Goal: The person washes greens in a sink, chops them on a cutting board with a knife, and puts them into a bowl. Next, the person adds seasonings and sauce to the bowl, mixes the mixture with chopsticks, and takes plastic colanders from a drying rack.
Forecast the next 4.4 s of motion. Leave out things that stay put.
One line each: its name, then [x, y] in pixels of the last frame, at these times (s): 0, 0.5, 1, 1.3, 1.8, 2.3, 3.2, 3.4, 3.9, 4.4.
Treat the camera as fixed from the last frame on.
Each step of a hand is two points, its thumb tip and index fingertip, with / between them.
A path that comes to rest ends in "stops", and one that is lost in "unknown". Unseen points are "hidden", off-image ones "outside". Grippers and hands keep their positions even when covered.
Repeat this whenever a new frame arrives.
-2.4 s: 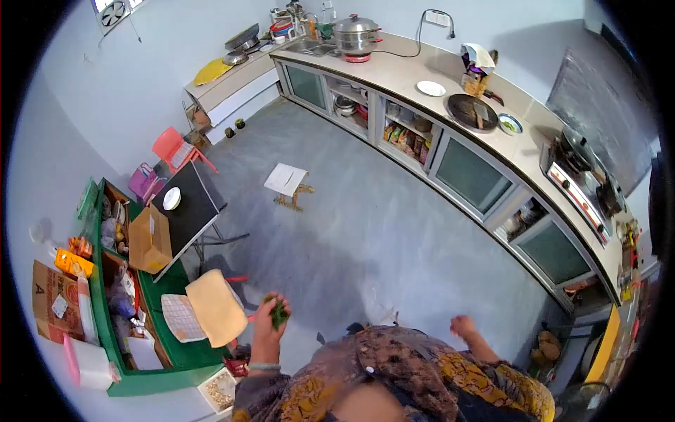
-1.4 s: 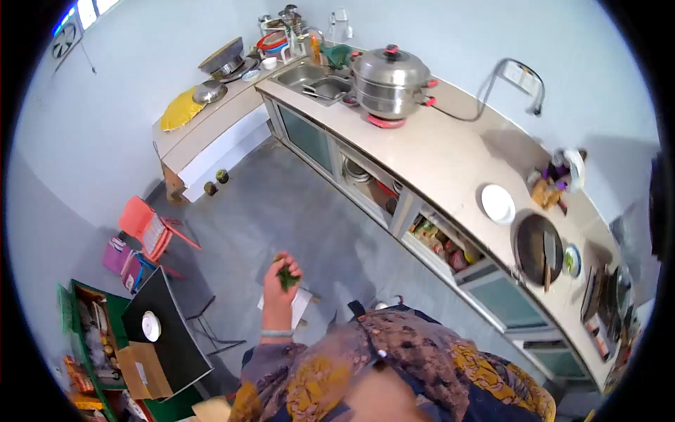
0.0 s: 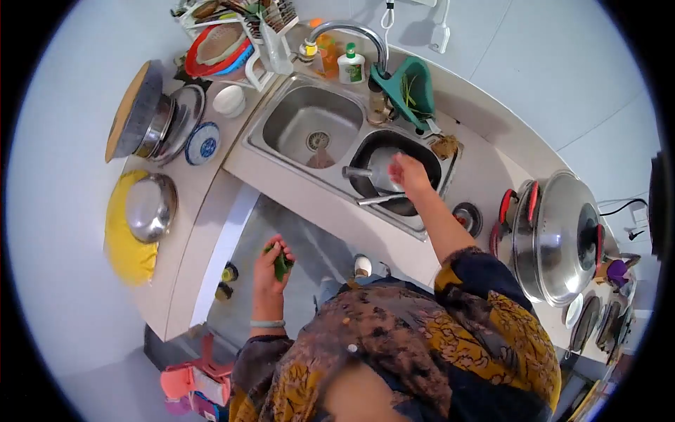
bunch of leafy greens: [281, 264] [300, 125] [308, 90] [303, 94] [308, 86] [313, 89] stops
left hand: [277, 243]/[279, 236] [303, 114]/[307, 108] [309, 79]/[317, 75] [309, 78]/[311, 79] [307, 70]/[316, 70] [310, 83]/[322, 82] [303, 78]/[316, 77] [307, 82]/[319, 83] [306, 80]/[318, 77] [312, 84]/[318, 82]
right hand: [398, 155]/[394, 159] [389, 125]/[384, 128] [386, 136]/[383, 137] [385, 136]/[382, 137] [355, 140]/[354, 141] [312, 89]/[318, 85] [314, 92]/[313, 96] [311, 93]/[316, 93] [318, 87]/[312, 93] [319, 88]/[313, 92]

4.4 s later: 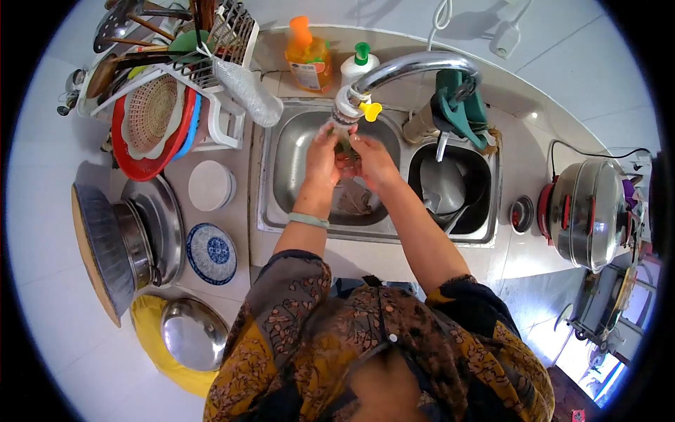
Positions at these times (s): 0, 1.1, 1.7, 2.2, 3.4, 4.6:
left hand: [338, 131]/[341, 121] [331, 121]/[329, 110] [335, 113]/[336, 109] [343, 109]/[349, 121] [373, 240]/[368, 239] [547, 298]/[543, 298]
right hand: [353, 136]/[342, 141] [443, 161]/[438, 158] [460, 150]/[455, 146] [448, 230]/[441, 225] [510, 364]/[509, 360] [565, 323]/[563, 324]

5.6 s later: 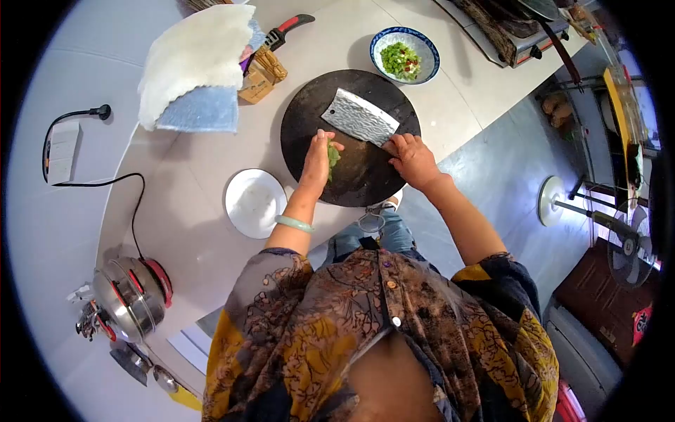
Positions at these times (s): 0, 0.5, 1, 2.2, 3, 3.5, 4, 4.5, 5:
bunch of leafy greens: [333, 157] [352, 145] [351, 149] [353, 150] [358, 144] stops
cleaver with wooden handle: [364, 120] [394, 135] [390, 155] [371, 171] [392, 154] [390, 157] [379, 155] stops
left hand: [324, 134]/[334, 136] [348, 155]/[342, 123] [349, 162]/[340, 143] [352, 165]/[350, 155] [353, 152]/[351, 147] [363, 153]/[362, 145] [358, 157]/[358, 143] stops
right hand: [395, 160]/[393, 141] [423, 172]/[419, 155] [418, 195]/[418, 179] [401, 194]/[401, 178] [423, 193]/[421, 174] [418, 189]/[418, 172] [410, 180]/[410, 167] [404, 182]/[405, 166] [405, 187]/[406, 170]

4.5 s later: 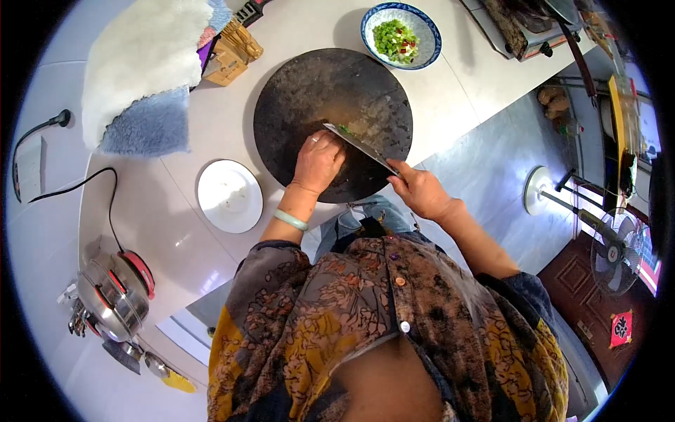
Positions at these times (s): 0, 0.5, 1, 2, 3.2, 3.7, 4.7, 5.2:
bunch of leafy greens: [344, 132] [339, 135] [341, 136] [338, 134] [319, 139] [328, 143] [323, 149] [335, 139]
cleaver with wooden handle: [364, 150] [360, 154] [360, 156] [353, 150] [354, 155] [349, 154] [349, 142] [346, 160]
left hand: [340, 151]/[343, 137] [339, 148]/[342, 138] [338, 150]/[339, 138] [335, 150]/[339, 138] [331, 154]/[334, 147] [335, 164]/[336, 152] [330, 156]/[320, 142] [331, 152]/[333, 142]
right hand: [391, 183]/[393, 164] [392, 190]/[394, 170] [392, 190]/[394, 170] [382, 185]/[386, 167] [378, 186]/[380, 171] [373, 186]/[377, 170] [374, 175]/[380, 165] [376, 193]/[382, 175]

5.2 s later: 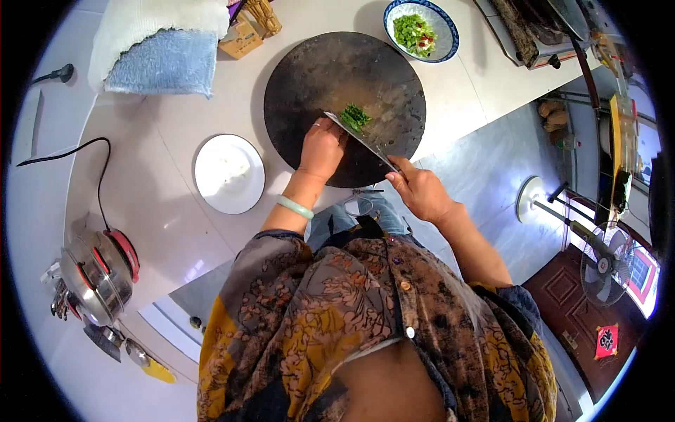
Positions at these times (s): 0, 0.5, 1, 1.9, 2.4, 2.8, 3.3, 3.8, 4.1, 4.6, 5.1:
bunch of leafy greens: [353, 118] [355, 117] [356, 117] [358, 116] [358, 116] [358, 116] [361, 111] [374, 105] stops
cleaver with wooden handle: [361, 141] [364, 133] [364, 130] [360, 133] [357, 136] [347, 139] [382, 123] [379, 120] [374, 124] [368, 130] [361, 130]
left hand: [344, 133]/[347, 123] [342, 137]/[343, 126] [338, 135]/[334, 128] [337, 135]/[333, 128] [332, 133]/[329, 125] [328, 136]/[325, 129] [345, 126]/[343, 112] [346, 118]/[350, 112] [351, 121]/[348, 117] [341, 124]/[338, 118] [336, 131]/[332, 125]
right hand: [390, 176]/[395, 160] [385, 170]/[391, 154] [387, 167]/[391, 156] [384, 169]/[388, 158] [381, 173]/[384, 162] [374, 173]/[378, 163] [400, 165]/[403, 154] [396, 159]/[399, 151] [393, 162]/[395, 154] [388, 168]/[390, 159] [386, 169]/[389, 156]

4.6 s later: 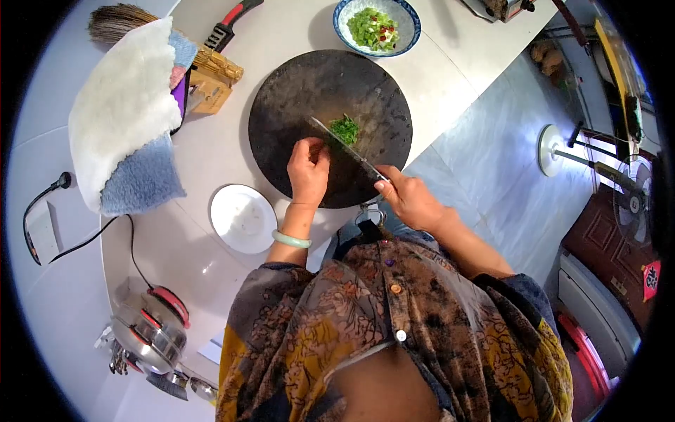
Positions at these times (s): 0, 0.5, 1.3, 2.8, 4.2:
bunch of leafy greens: [344, 130] [344, 130] [344, 130] [344, 130] [378, 19]
cleaver with wooden handle: [350, 151] [342, 155] [353, 146] [364, 135] [406, 25]
left hand: [325, 150]/[321, 145] [323, 158]/[318, 153] [337, 150]/[328, 138] [341, 159]/[323, 139] [385, 29]/[374, 9]
right hand: [378, 185]/[381, 172] [375, 188]/[378, 171] [385, 176]/[387, 162] [394, 170]/[399, 153] [433, 71]/[424, 77]

